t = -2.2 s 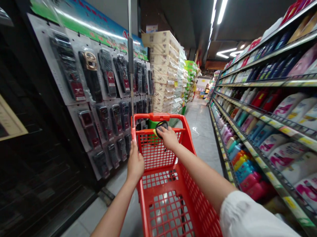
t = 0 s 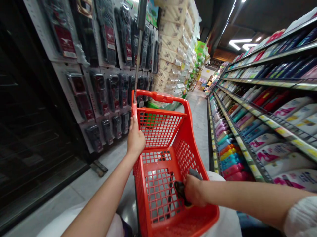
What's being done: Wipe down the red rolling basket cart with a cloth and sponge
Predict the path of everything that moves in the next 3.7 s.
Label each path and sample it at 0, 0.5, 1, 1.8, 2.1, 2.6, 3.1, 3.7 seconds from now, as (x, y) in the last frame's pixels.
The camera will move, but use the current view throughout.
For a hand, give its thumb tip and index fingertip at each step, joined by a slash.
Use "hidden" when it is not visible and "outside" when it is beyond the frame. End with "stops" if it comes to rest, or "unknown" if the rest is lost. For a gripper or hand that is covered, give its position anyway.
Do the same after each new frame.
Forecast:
red rolling basket cart: (166, 165) (166, 164) (169, 166) (164, 160) (165, 155) (162, 155) (162, 145) (162, 133)
gray and yellow cleaning cloth: (186, 187) (189, 169) (192, 153) (189, 149) (187, 147) (187, 142) (181, 128) (189, 121)
left hand: (140, 132)/(135, 115) (141, 133)/(136, 115) (143, 132)/(138, 114) (142, 130)/(136, 113) (142, 127)/(136, 110) (138, 124)/(135, 108) (163, 125)/(159, 123) (165, 144)/(161, 151)

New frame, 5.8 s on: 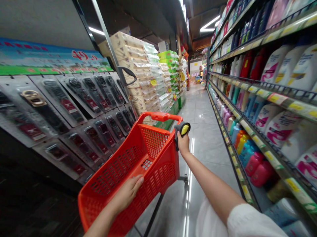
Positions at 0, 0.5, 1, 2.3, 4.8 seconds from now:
red rolling basket cart: (136, 171) (138, 168) (138, 168) (137, 165) (146, 158)
gray and yellow cleaning cloth: (182, 132) (167, 145) (155, 165) (168, 148) hidden
left hand: (145, 178)/(146, 185) (147, 174)/(147, 185) (145, 174)/(150, 180) (154, 155)/(162, 157) (165, 150)/(168, 153)
right hand: (177, 133)/(179, 128) (168, 154)/(160, 146) (160, 170)/(149, 162) (168, 159)/(164, 146) unknown

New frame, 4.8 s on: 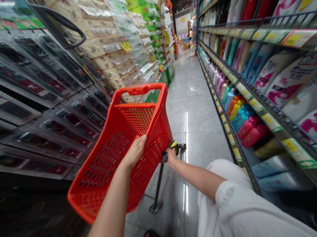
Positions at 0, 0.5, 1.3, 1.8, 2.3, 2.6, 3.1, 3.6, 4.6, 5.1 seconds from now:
gray and yellow cleaning cloth: hidden hidden (161, 128) (160, 121) (160, 125) (151, 144) (155, 139) (147, 153) (159, 110) (147, 140)
left hand: (149, 136)/(156, 137) (148, 132)/(155, 136) (147, 133)/(155, 134) (147, 134)/(155, 134) (144, 132)/(155, 135) (137, 132)/(152, 136) (137, 132)/(152, 136) (134, 131)/(151, 136) (136, 131)/(155, 134) (121, 149)/(146, 152)

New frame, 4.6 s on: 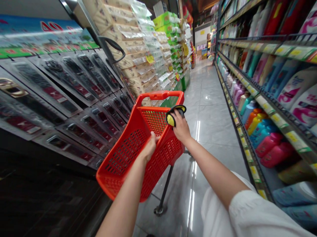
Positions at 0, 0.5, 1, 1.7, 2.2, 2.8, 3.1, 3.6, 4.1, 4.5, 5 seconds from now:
gray and yellow cleaning cloth: (174, 115) (161, 141) (157, 154) (158, 155) (170, 148) (181, 143) (181, 147) (177, 148) (172, 150) (166, 152) (172, 143)
left hand: (153, 131)/(168, 137) (138, 146)/(158, 152) (141, 146)/(158, 152) (144, 146)/(156, 151) (158, 151)/(160, 148) (163, 149)/(162, 133) (160, 147)/(161, 131) (163, 143)/(163, 131) (163, 140)/(163, 129) (163, 137)/(163, 127) (163, 142)/(163, 130)
right hand: (173, 125)/(167, 115) (166, 150)/(154, 140) (161, 160)/(154, 148) (162, 158)/(156, 153) unknown

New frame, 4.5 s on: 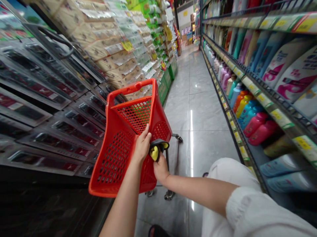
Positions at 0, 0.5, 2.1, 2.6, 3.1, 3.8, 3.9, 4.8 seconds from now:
red rolling basket cart: (133, 140) (134, 140) (132, 146) (130, 144) (130, 141) stops
gray and yellow cleaning cloth: (158, 149) (163, 138) (173, 138) (168, 140) (162, 142) (157, 139) (155, 153) (157, 140)
left hand: (151, 134)/(149, 123) (152, 139)/(150, 126) (152, 146)/(150, 133) (150, 138)/(150, 128) (146, 137)/(148, 126) (146, 136)/(146, 126) (146, 135)/(146, 125) (139, 136)/(139, 131)
right hand: (153, 157)/(152, 146) (160, 144)/(160, 133) (168, 141)/(169, 137) unknown

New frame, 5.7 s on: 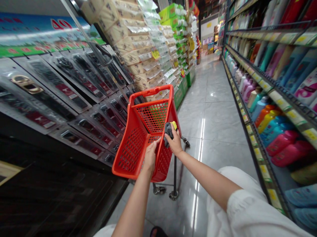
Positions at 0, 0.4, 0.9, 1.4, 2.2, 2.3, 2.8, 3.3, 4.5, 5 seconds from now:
red rolling basket cart: (148, 135) (148, 135) (149, 134) (149, 133) stops
gray and yellow cleaning cloth: (170, 132) (163, 144) (159, 161) (168, 135) (168, 141) (169, 145) (167, 146) (177, 140) (172, 150) (170, 146)
left hand: (158, 141)/(162, 138) (150, 140)/(162, 140) (141, 140)/(159, 137) (145, 139)/(163, 138) (162, 138)/(161, 136) (161, 139)/(161, 137) (165, 140)/(163, 135) (167, 141)/(166, 137) (167, 141)/(165, 135) (167, 139)/(165, 134)
right hand: (165, 135)/(170, 123) (164, 149)/(156, 141) (160, 165)/(152, 154) (166, 132)/(165, 129) (162, 150)/(166, 136) (164, 153)/(167, 140) (164, 152)/(165, 140) (174, 140)/(176, 133) (171, 149)/(169, 141) (167, 149)/(170, 136)

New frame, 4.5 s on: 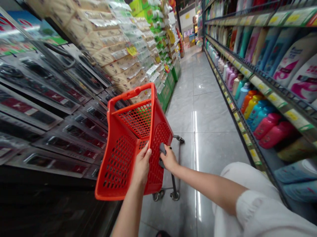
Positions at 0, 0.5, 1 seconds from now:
left hand: (153, 148)/(151, 140) (153, 145)/(152, 139) (154, 138)/(153, 133)

